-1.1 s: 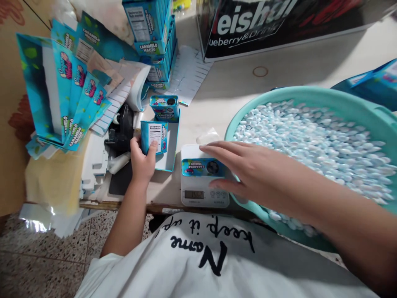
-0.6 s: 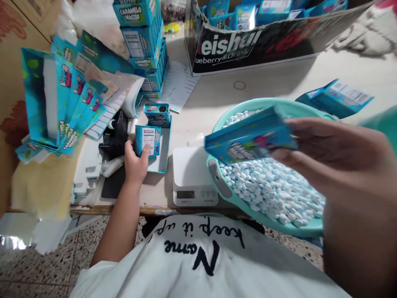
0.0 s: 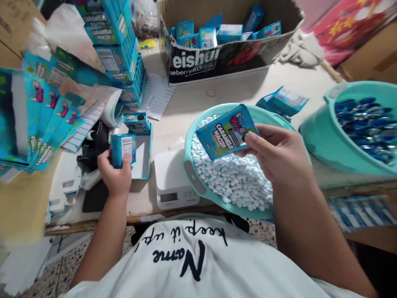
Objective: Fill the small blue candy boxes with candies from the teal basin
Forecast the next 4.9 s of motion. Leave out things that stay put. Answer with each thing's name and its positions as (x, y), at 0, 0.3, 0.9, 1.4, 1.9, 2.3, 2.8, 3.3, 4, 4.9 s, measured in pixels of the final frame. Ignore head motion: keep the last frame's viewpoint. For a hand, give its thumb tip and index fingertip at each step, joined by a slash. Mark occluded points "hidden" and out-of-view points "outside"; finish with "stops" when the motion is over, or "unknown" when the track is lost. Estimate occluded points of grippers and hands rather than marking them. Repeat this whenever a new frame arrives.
small blue candy box: (227, 132) (238, 130) (238, 127) (207, 132) (168, 166) (173, 164) (173, 164) (164, 174) (130, 139) (138, 121)
small blue candy box: (123, 150) (162, 123) (178, 124) (178, 124) (178, 124) (178, 124) (178, 124) (178, 124) (178, 124) (171, 100)
left hand: (140, 153)/(125, 151) (178, 133)/(168, 127) (248, 150)/(236, 104) (221, 143)/(212, 128) (184, 171)/(174, 162) (141, 160)/(119, 113) (169, 172)/(165, 132) (164, 168)/(174, 136) (151, 135)/(152, 122) (187, 109)/(185, 97)
right hand: (254, 132)/(252, 130) (274, 125)/(263, 127) (271, 133)/(264, 124) (263, 131)/(249, 142) (293, 130)/(270, 116) (255, 151)/(241, 124) (235, 164)/(232, 136) (232, 165)/(229, 141) (232, 158)/(228, 141) (235, 176)/(230, 148)

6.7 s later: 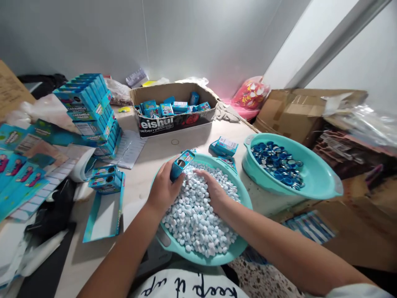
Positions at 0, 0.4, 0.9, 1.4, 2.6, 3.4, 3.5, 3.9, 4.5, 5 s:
small blue candy box: (182, 164) (185, 174) (185, 182) (183, 183) (183, 183) (183, 186) (182, 185) (185, 185) (186, 179) (186, 177)
large handful of white and blue candies: hidden (211, 174) (210, 165) (207, 166) (196, 178) (196, 179) (192, 181) (192, 177) hidden hidden
left hand: (193, 169)/(191, 155) (192, 178)/(196, 161) (192, 184)/(200, 166) (191, 185)/(199, 166) (192, 185)/(197, 169) (190, 185)/(201, 168) (189, 186)/(201, 168) (191, 185)/(200, 167) (195, 183)/(198, 166) (195, 182)/(196, 164)
right hand: (205, 167)/(203, 173) (222, 149)/(222, 153) (222, 142)/(224, 147) (226, 139)/(222, 150) (218, 150)/(208, 163) (206, 172)/(201, 171) (204, 174)/(199, 173) (202, 177)/(201, 175) (200, 180)/(203, 182) (212, 176)/(211, 166)

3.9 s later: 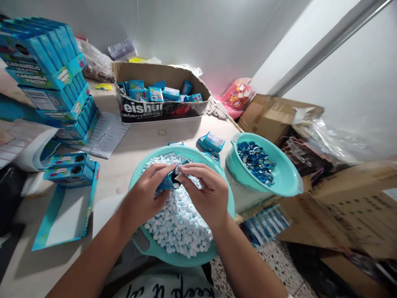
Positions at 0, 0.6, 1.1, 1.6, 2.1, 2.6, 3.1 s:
small blue candy box: (169, 180) (171, 174) (172, 171) (171, 170) (171, 172) (167, 178) (164, 180)
small handful of white and blue candies: hidden hidden hidden (190, 196) (205, 169) (188, 169) (186, 170)
right hand: (189, 172)/(188, 170) (187, 175)/(190, 178) (199, 170)/(199, 160) (194, 198)/(188, 185) (203, 169)/(201, 168) (191, 173)/(187, 169) (182, 176)/(179, 172)

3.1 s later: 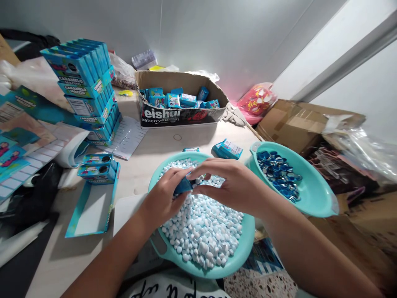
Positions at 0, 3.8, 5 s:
small blue candy box: (183, 186) (125, 177) (132, 203)
left hand: (199, 185)/(207, 168) (137, 183)/(131, 164) (97, 246)/(116, 177)
right hand: (203, 185)/(201, 180) (209, 160)/(205, 162) (200, 193)/(196, 182)

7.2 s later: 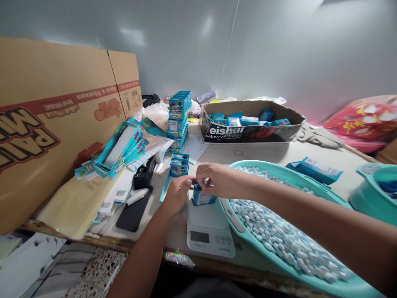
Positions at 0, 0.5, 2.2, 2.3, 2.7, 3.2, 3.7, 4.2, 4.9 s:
left hand: (201, 175)/(209, 179) (194, 167)/(190, 163) (200, 170)/(214, 171) (198, 168)/(212, 169) (188, 217)/(191, 221) (178, 241)/(185, 245) (212, 179)/(212, 180) (187, 183)/(188, 182) (186, 192)/(184, 192)
right hand: (218, 184)/(216, 188) (254, 196)/(247, 186) (209, 186)/(199, 180) (211, 186)/(200, 179) (264, 211)/(251, 197) (286, 211)/(284, 223) (220, 178)/(219, 178) (240, 185)/(233, 171) (270, 204)/(262, 210)

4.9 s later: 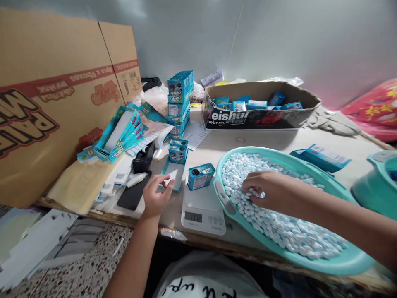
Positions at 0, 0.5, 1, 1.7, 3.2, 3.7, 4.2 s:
left hand: (183, 176)/(181, 176) (187, 176)/(185, 174) (192, 178)/(189, 174) (192, 177)/(190, 173) unknown
right hand: (265, 188)/(256, 194) (237, 158)/(233, 161) (209, 167)/(203, 171) (214, 164)/(201, 162) unknown

